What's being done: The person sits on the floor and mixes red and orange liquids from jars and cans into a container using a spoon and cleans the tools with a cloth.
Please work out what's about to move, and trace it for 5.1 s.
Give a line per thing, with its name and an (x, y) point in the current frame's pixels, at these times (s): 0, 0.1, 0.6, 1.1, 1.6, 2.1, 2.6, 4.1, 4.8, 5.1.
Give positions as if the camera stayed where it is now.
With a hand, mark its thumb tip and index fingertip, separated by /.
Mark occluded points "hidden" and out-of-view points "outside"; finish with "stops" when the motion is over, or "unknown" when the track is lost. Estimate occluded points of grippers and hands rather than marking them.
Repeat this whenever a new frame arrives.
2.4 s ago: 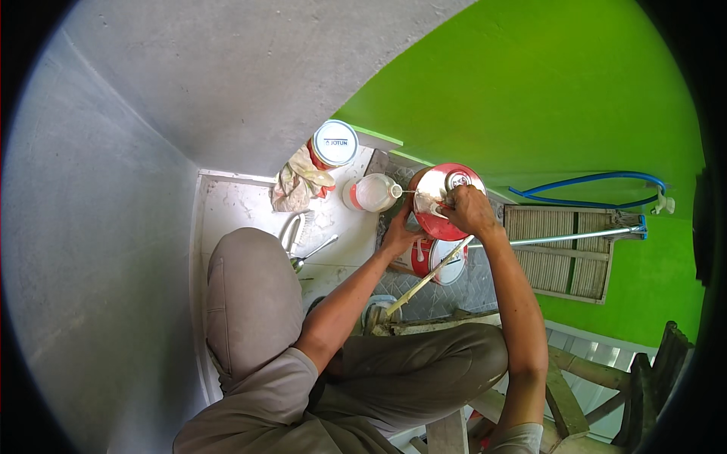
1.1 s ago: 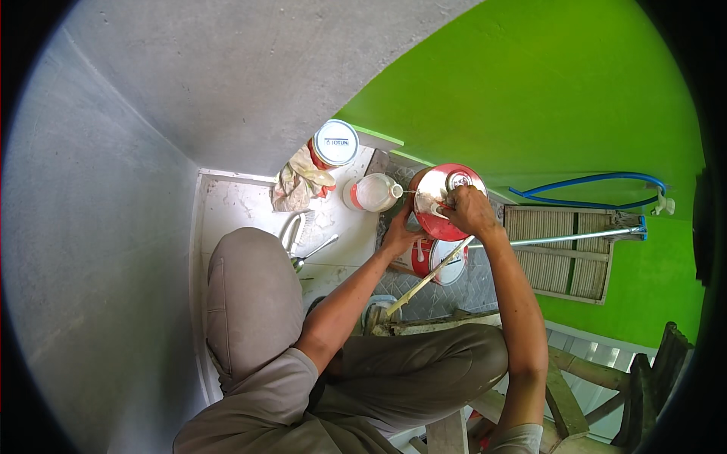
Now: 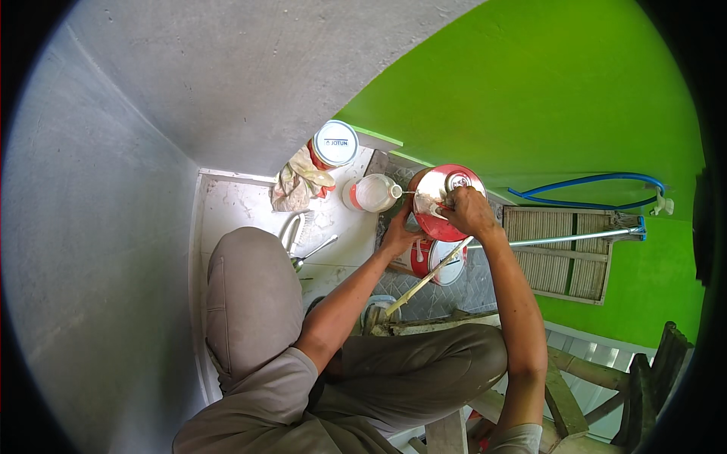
large red metal can with handle: (443, 202) (443, 203) (444, 202) (443, 202) (443, 203) (443, 203) (442, 203) (426, 198) (424, 195) (430, 194)

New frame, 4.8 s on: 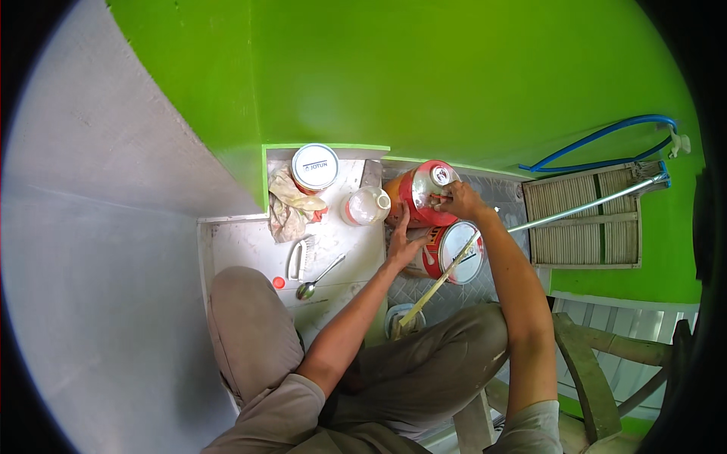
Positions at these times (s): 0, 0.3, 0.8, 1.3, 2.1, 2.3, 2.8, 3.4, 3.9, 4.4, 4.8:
stained cream and orange rag: (291, 207) (291, 207) (291, 207) (291, 207) (323, 211) (342, 206) (419, 204) (442, 185) (445, 189) (451, 198) (470, 193)
left hand: (426, 236)/(399, 197) (429, 230)/(422, 187) (425, 243)/(431, 208) (351, 211)/(345, 206) (321, 229)/(311, 213) (337, 223)/(330, 204) (392, 205)/(394, 183) (439, 185)/(434, 167) (428, 185)/(447, 175) (434, 191)/(445, 174) (459, 200)/(462, 170)
right hand: (435, 208)/(441, 195) (439, 202)/(442, 193) (435, 199)/(443, 192) (437, 138)/(444, 126) (440, 173)/(440, 167) (398, 218)/(408, 199) (427, 204)/(432, 197) (432, 226)/(441, 197) (439, 227)/(455, 204) (478, 231)/(488, 210) (459, 238)/(462, 222)

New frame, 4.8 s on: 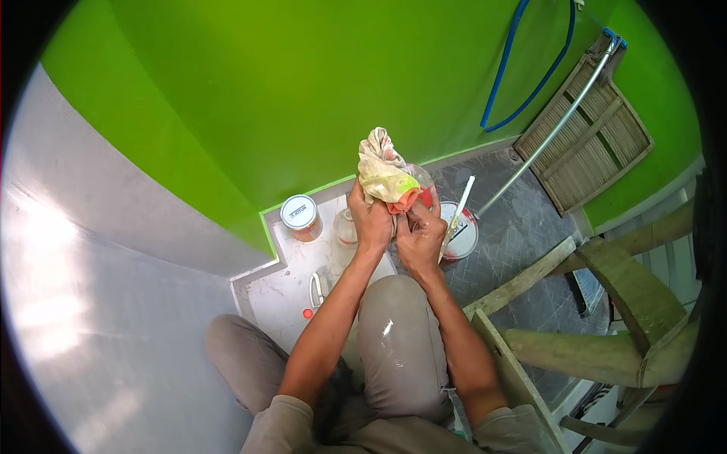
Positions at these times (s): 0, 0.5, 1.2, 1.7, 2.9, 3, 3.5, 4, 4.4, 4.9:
stained cream and orange rag: (386, 174) (346, 191) (385, 223) (388, 228) (346, 224) (342, 226) (284, 245) (277, 236) (281, 241) (302, 255)
small orange bottle cap: (308, 313) (308, 313) (308, 313) (308, 313) (308, 313) (308, 313) (308, 313) (308, 313) (330, 287) (363, 246)
left hand: (384, 184)/(377, 162) (347, 200)/(345, 184) (408, 252)/(388, 228) (408, 255)/(391, 233) (350, 228)/(349, 223) (344, 233)/(343, 227) (281, 253)/(279, 252) (259, 238)/(268, 247) (269, 249)/(272, 244) (301, 259)/(284, 247)
right hand: (400, 212)/(395, 199) (363, 225)/(358, 204) (388, 203)/(385, 196) (398, 211)/(397, 206) (358, 241)/(359, 228) (354, 246)/(355, 234) (363, 280)/(358, 267) (320, 318)/(313, 307) (316, 315)/(311, 304) (365, 260)/(370, 247)

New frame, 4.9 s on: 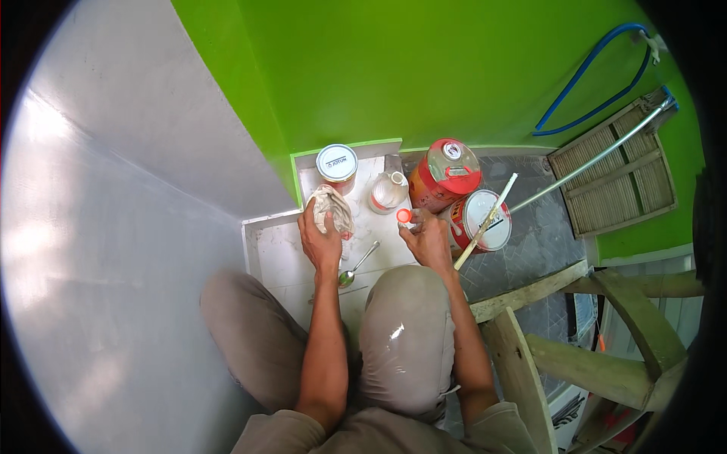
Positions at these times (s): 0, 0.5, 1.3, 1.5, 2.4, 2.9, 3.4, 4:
clear plastic bottle: (387, 192) (383, 197) (390, 193) (391, 193) (387, 195) (388, 194) (385, 194) (390, 175)
stained cream and orange rag: (332, 211) (313, 227) stops
small orange bottle cap: (403, 216) (408, 184) (398, 179) (398, 177) (393, 180) (394, 179) (379, 163) (349, 134)
left hand: (329, 215)/(313, 198) (382, 217)/(365, 191) (405, 204)/(373, 181) (404, 204)/(373, 181) (401, 205)/(372, 181) (401, 207)/(372, 182) (400, 207)/(370, 180) (412, 173)/(365, 152)
right hand: (399, 231)/(407, 218) (408, 194)/(417, 186) (400, 187)/(400, 173) (400, 185)/(407, 175) (394, 183)/(402, 184) (396, 184)/(400, 182) (394, 187)/(398, 185) (458, 179)/(462, 136)

